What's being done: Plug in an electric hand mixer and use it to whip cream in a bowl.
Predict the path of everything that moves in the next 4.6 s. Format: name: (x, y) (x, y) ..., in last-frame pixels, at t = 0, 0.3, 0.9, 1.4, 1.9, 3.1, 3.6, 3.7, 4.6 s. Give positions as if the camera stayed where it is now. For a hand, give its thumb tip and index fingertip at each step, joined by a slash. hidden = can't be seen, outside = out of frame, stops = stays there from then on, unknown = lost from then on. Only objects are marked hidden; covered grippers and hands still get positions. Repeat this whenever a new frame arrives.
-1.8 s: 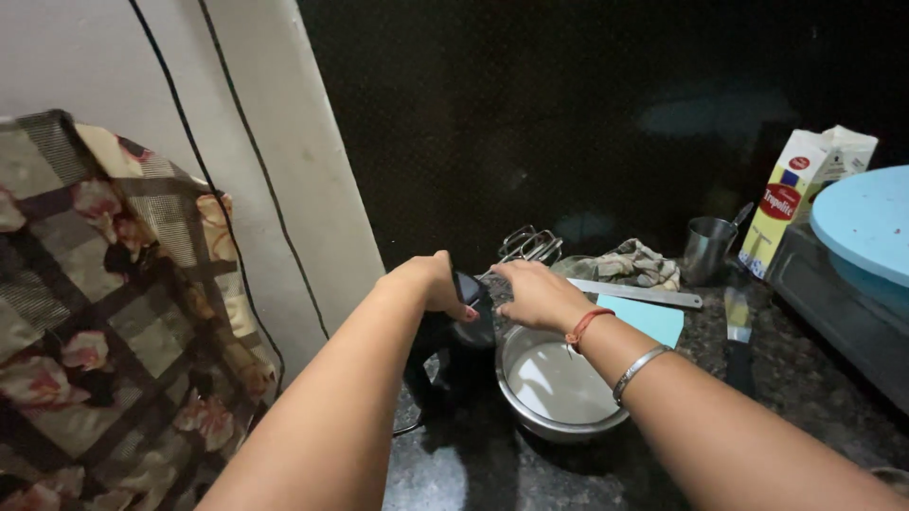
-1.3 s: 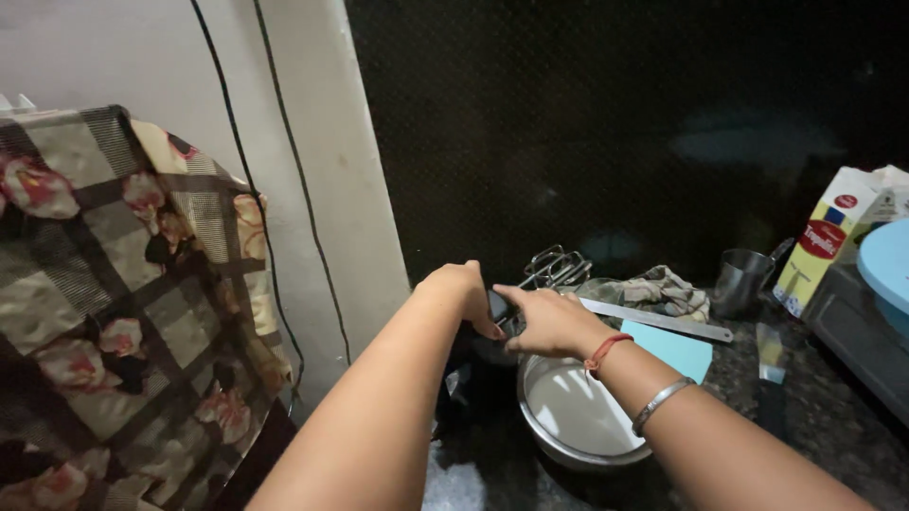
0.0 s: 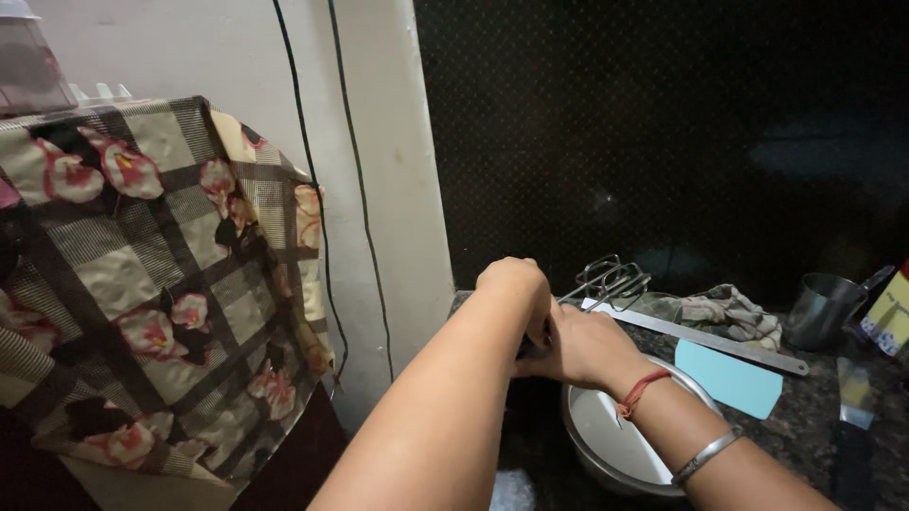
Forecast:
black electric hand mixer: (530, 405) (531, 407) (528, 410) (521, 406) (512, 381) (510, 383) (510, 377) (512, 376) (526, 365)
left hand: (540, 350)/(523, 301) (541, 351)/(525, 306) (541, 355)/(521, 285) (532, 351)/(516, 282) (533, 349)/(510, 292) (532, 342)/(515, 305) (536, 346)/(515, 276) (539, 345)/(518, 275) (565, 348)/(535, 279)
right hand: (505, 376)/(536, 311) (506, 375)/(539, 314) (506, 383)/(538, 311) (510, 382)/(535, 300) (512, 373)/(540, 283) (510, 376)/(538, 291) (545, 389)/(545, 281) (547, 386)/(545, 279) (566, 373)/(559, 273)

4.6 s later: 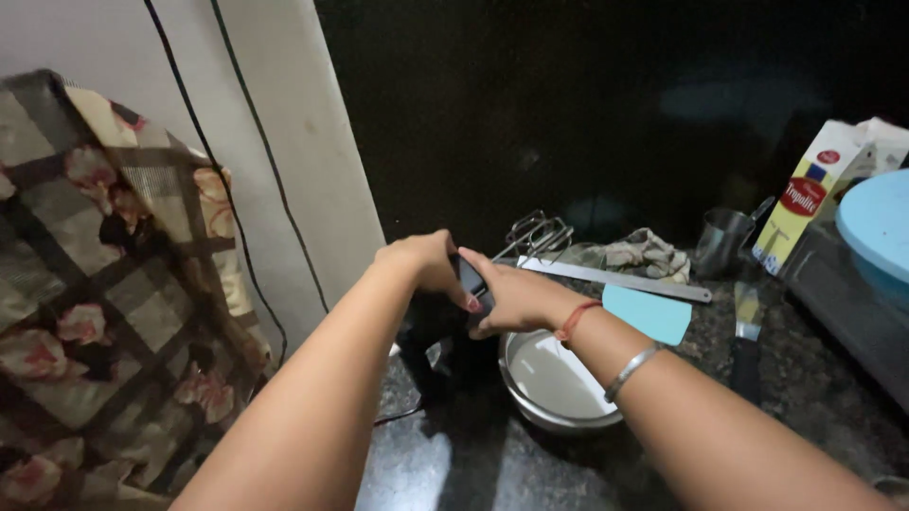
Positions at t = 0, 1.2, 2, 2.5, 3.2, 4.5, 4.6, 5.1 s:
black electric hand mixer: (440, 334) (436, 329) (447, 232) (502, 248) (556, 261) (667, 280) (660, 283) (638, 304)
black mixer power cord: (219, 173) (219, 173) (219, 173) (219, 173) (219, 173) (317, 227) (315, 225) (335, 221)
left hand: (472, 314)/(446, 251) (336, 325)/(357, 322) (390, 200)/(426, 241) (471, 184)/(503, 208) (505, 191)/(515, 221) (472, 369)/(472, 361) (475, 372)/(474, 363) (524, 344)/(512, 314)
right hand: (478, 337)/(468, 244) (522, 304)/(530, 286) (457, 233)/(461, 245) (502, 215)/(505, 211) (549, 222)/(555, 213) (634, 204)/(664, 222) (624, 216)/(652, 231) (588, 238)/(617, 256)

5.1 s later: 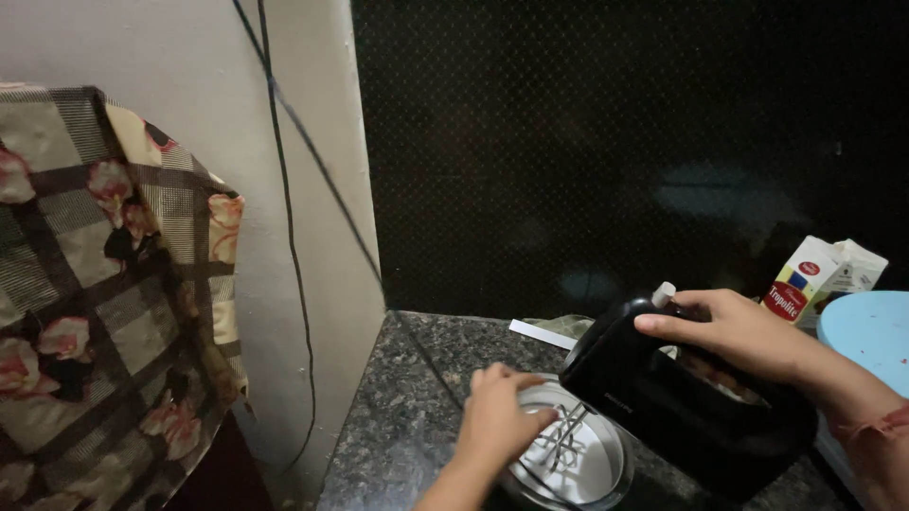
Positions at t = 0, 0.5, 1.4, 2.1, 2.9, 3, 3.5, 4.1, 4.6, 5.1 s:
black electric hand mixer: (685, 397) (680, 402) (674, 400) (673, 402) (684, 405) (687, 404) (692, 410) (688, 396) (673, 374) (670, 376)
black mixer power cord: (372, 263) (386, 269) (364, 266) (441, 174) (478, 197) (479, 202) (494, 200) (523, 197) (515, 176) (526, 183)
left hand: (551, 420)/(538, 384) (581, 423)/(568, 423) (490, 427)/(491, 409) (637, 274)/(651, 264) (656, 268)/(659, 265) (652, 266)/(657, 266) (694, 296)/(673, 244) (674, 370)/(702, 261) (664, 354)/(684, 246) (650, 350)/(676, 249)
right hand: (636, 319)/(661, 340) (629, 316)/(653, 345) (621, 314)/(646, 343) (628, 323)/(646, 344) (702, 300)/(683, 339) (683, 322)/(682, 343) (691, 304)/(677, 355) (702, 318)/(698, 285) (747, 324)/(726, 304) (749, 326)/(745, 313)

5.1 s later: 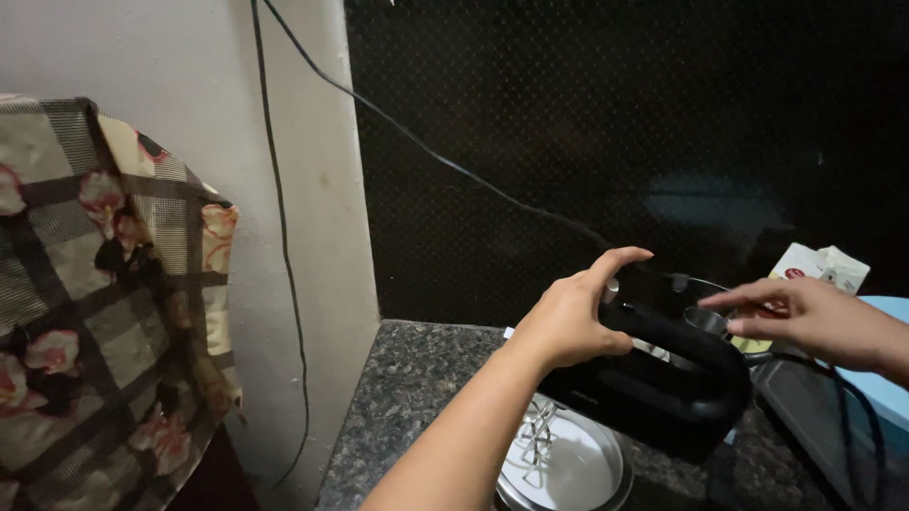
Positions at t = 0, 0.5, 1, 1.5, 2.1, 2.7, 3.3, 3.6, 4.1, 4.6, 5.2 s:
black electric hand mixer: (645, 375) (653, 381) (639, 369) (633, 364) (627, 365) (609, 368) (607, 365) (607, 367) (615, 369) (611, 373) (605, 372)
black mixer power cord: (497, 192) (465, 182) (391, 201) stops
left hand: (625, 351)/(647, 251) (628, 348)/(639, 258) (641, 356)/(637, 272) (631, 362)/(627, 294) (621, 355)/(613, 305) (615, 348)/(594, 308) (602, 349)/(581, 307) (604, 351)/(580, 307) (604, 343)/(568, 304) (598, 344)/(570, 308) (589, 344)/(565, 310)
right hand: (723, 323)/(719, 310) (723, 320)/(725, 319) (672, 373)/(653, 323) (657, 371)/(635, 344) (653, 362)/(626, 339) (639, 354)/(635, 352) (629, 347)/(621, 335) (626, 342)/(624, 344) (625, 338)/(612, 328) (629, 349)/(614, 335) (621, 347)/(604, 331)

